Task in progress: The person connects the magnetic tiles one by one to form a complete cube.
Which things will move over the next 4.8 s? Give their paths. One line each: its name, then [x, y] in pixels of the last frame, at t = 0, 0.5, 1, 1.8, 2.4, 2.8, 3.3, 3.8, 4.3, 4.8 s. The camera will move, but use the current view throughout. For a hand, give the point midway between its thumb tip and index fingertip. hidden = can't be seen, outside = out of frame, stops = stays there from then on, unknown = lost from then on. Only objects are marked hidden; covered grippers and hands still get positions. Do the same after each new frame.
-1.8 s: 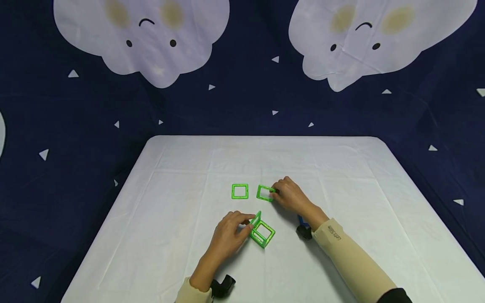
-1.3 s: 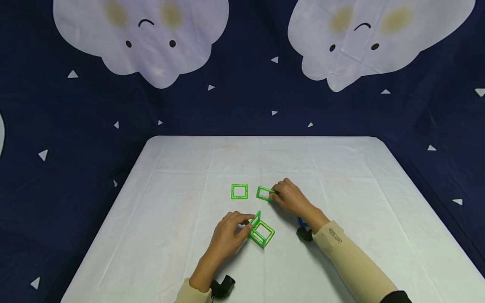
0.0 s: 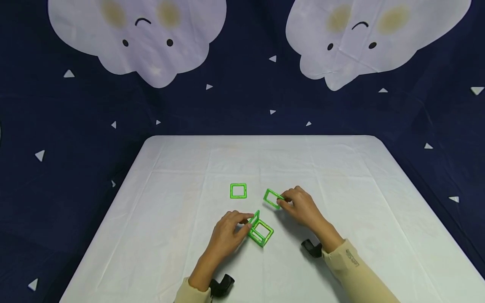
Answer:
green square magnetic tile: [274, 199] [273, 208] [271, 213] [269, 218] [266, 219] [266, 219] [265, 218] [265, 218] stops
right hand: [278, 203] [278, 212] [276, 217] [274, 221] [273, 222] [272, 221] [272, 221] [271, 220] [271, 217] [270, 214]

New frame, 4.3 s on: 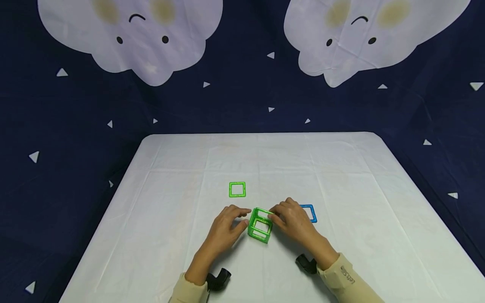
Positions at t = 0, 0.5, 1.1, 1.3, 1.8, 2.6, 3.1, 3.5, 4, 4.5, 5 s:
right hand: [270, 216] [269, 213] [269, 210] [269, 208] [265, 192] [252, 183] [244, 185] [242, 187] stops

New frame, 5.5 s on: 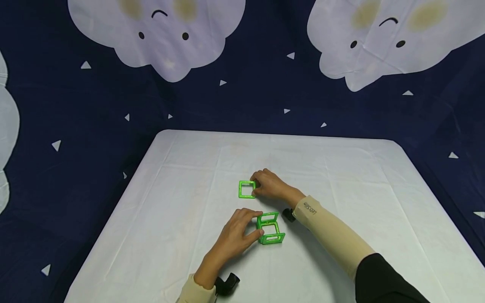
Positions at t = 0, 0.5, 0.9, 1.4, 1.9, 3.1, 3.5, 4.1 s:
green square magnetic tile: [247, 189] [247, 190] [247, 190] [248, 190] [253, 187] [270, 185] [275, 186] [282, 193]
right hand: [252, 188] [252, 189] [253, 190] [253, 189] [258, 186] [275, 186] [280, 188] [288, 196]

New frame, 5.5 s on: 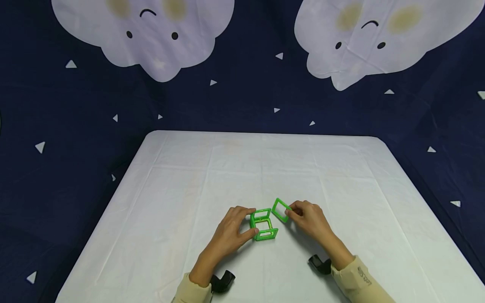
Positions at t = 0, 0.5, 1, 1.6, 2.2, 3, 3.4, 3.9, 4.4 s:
green square magnetic tile: [282, 210] [280, 215] [280, 218] [277, 220] stops
right hand: [288, 213] [286, 218] [285, 221] [282, 224] [280, 226] [279, 227] [285, 224] [297, 216] [308, 208]

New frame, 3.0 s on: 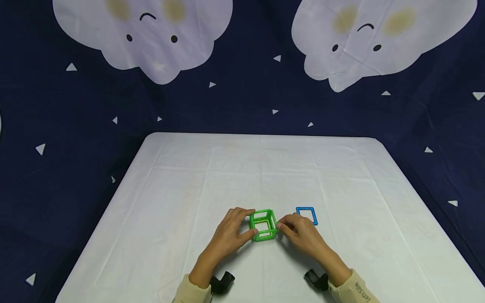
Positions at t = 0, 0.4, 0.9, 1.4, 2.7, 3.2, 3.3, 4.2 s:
right hand: [278, 227] [284, 225] [296, 216] [306, 208] [312, 216] [313, 217] [312, 217] [311, 213]

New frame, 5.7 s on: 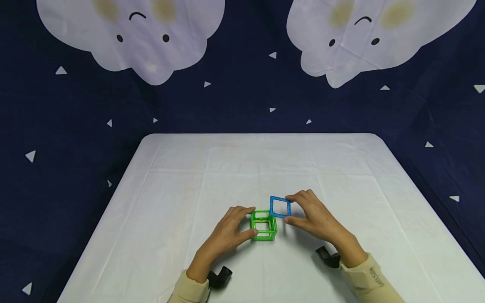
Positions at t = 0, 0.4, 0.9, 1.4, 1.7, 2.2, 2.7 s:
blue square magnetic tile: [280, 207] [273, 211] [267, 216] [265, 218] stops
right hand: [286, 210] [278, 214] [273, 219] [271, 221] stops

